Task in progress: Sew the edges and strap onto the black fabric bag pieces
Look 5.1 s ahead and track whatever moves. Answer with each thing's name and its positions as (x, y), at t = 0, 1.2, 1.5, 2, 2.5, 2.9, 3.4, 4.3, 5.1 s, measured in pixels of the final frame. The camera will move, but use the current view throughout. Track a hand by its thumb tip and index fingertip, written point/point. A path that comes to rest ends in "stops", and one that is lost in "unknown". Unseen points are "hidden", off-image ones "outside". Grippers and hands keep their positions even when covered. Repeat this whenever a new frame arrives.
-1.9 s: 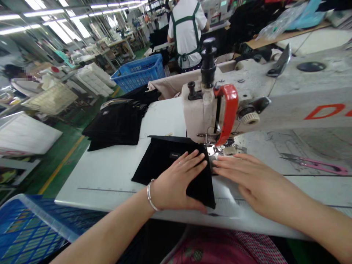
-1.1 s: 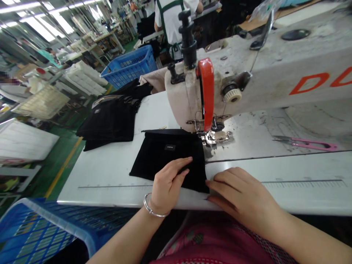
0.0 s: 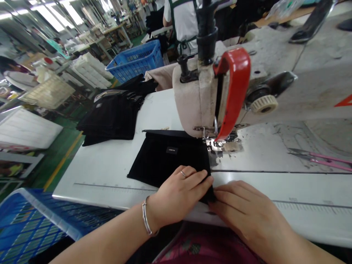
black fabric bag piece with label: (171, 160) (171, 148) (169, 137) (168, 122) (168, 141) (168, 159) (185, 209) (181, 184) (183, 195)
left hand: (202, 193)/(214, 180) (202, 184)/(211, 185) (199, 165)/(208, 166) (196, 143)/(202, 145) unknown
right hand: (220, 209)/(209, 208) (221, 193)/(208, 186) (216, 177)/(208, 170) (212, 165)/(207, 156) (222, 157)/(218, 152) (223, 152)/(223, 150) (217, 173)/(206, 167) (214, 231)/(209, 211) (200, 237)/(201, 241)

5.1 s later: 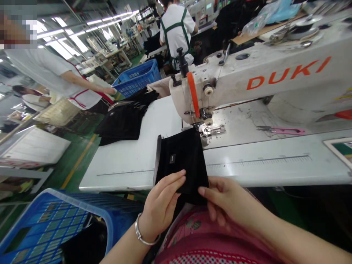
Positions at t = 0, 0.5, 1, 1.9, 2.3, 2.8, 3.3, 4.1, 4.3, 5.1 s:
black fabric bag piece with label: (183, 161) (184, 163) (185, 162) (184, 162) (184, 161) (182, 152) (180, 137) (177, 120) (175, 116) (172, 116)
left hand: (177, 192)/(188, 179) (187, 207)/(199, 194) (203, 203)/(213, 200) (203, 207)/(211, 203) (207, 208)/(212, 207) (203, 190)/(208, 190) (202, 168)/(206, 167) (194, 141)/(200, 140) (193, 133)/(198, 135) (192, 133)/(195, 132)
right hand: (196, 185)/(198, 191) (208, 205)/(215, 215) (210, 209)/(216, 217) (211, 211)/(220, 223) (225, 209)/(215, 208) (217, 190)/(205, 189) (215, 170)/(204, 167) (206, 147)/(200, 141) (206, 144)/(200, 140) (212, 136)/(210, 133)

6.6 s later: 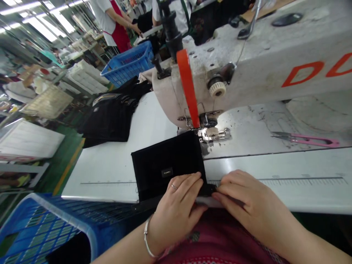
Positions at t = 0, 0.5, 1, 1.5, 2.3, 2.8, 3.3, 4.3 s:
black fabric bag piece with label: (168, 164) (167, 160) (168, 156) (168, 157) (165, 136) (163, 126) (163, 131) (163, 127)
left hand: (203, 205)/(205, 183) (205, 197)/(203, 179) (197, 187)/(199, 180) (200, 191)/(206, 180) (195, 159)/(200, 154) (191, 149)/(193, 146) (196, 150)/(198, 151) (195, 140)/(196, 141)
right hand: (219, 192)/(224, 203) (219, 179)/(208, 173) (210, 198)/(204, 176) (213, 192)/(213, 181) (208, 163)/(201, 152) (208, 148)/(206, 143) (207, 152)/(203, 151) (208, 145)/(205, 144)

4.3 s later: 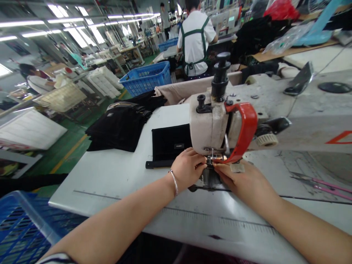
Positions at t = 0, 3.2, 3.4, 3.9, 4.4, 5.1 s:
black fabric bag piece with label: (115, 128) (112, 131) (91, 138) (158, 222) outside outside
left hand: (206, 164)/(207, 165) (107, 116)/(104, 113) (119, 130)/(125, 133) (171, 189)/(168, 177) (152, 251)/(157, 228) (151, 260)/(150, 242)
right hand: (220, 172)/(216, 170) (209, 199)/(205, 191) (211, 198)/(204, 189) (195, 222)/(189, 206) outside/(192, 249) outside

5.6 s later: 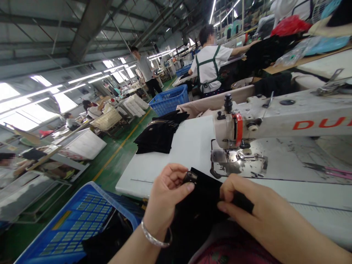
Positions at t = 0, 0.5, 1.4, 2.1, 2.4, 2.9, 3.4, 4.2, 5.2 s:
black fabric bag piece with label: (201, 209) (198, 183) (201, 171) (203, 172) (202, 171) (203, 166) (205, 167) (203, 166) (204, 162)
left hand: (193, 184)/(184, 169) (216, 158)/(216, 150) (222, 163)/(229, 158) (223, 162)/(231, 159) (224, 163)/(232, 159) (219, 192)/(235, 175) (212, 174)/(218, 175) (227, 188)/(233, 186) (227, 187)/(236, 188)
right hand: (221, 203)/(227, 207) (223, 179)/(215, 177) (234, 174)/(225, 170) (236, 174)/(227, 170) (235, 175)/(226, 172) (248, 162)/(246, 159) (244, 205)/(238, 193) (245, 205)/(236, 204) (249, 199)/(245, 198)

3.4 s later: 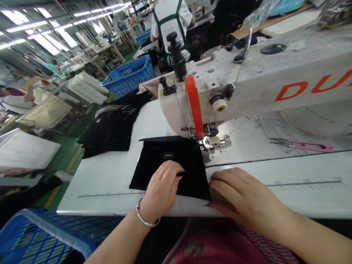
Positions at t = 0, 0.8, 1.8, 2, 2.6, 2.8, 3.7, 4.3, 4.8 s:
black fabric bag piece with label: (169, 166) (169, 163) (169, 159) (169, 158) (167, 157) (167, 153) (165, 142) stops
left hand: (177, 176)/(185, 174) (197, 185)/(204, 179) (196, 185)/(206, 185) (195, 184)/(205, 185) (195, 188)/(204, 187) (193, 181)/(203, 182) (188, 158)/(201, 157) (195, 160)/(202, 160) (196, 161)/(201, 161)
right hand: (215, 203)/(209, 189) (216, 205)/(207, 203) (220, 195)/(216, 195) (220, 194)/(216, 194) (219, 196)/(205, 188) (217, 191)/(203, 183) (216, 165)/(209, 165) (213, 168)/(206, 168) (212, 167)/(204, 165)

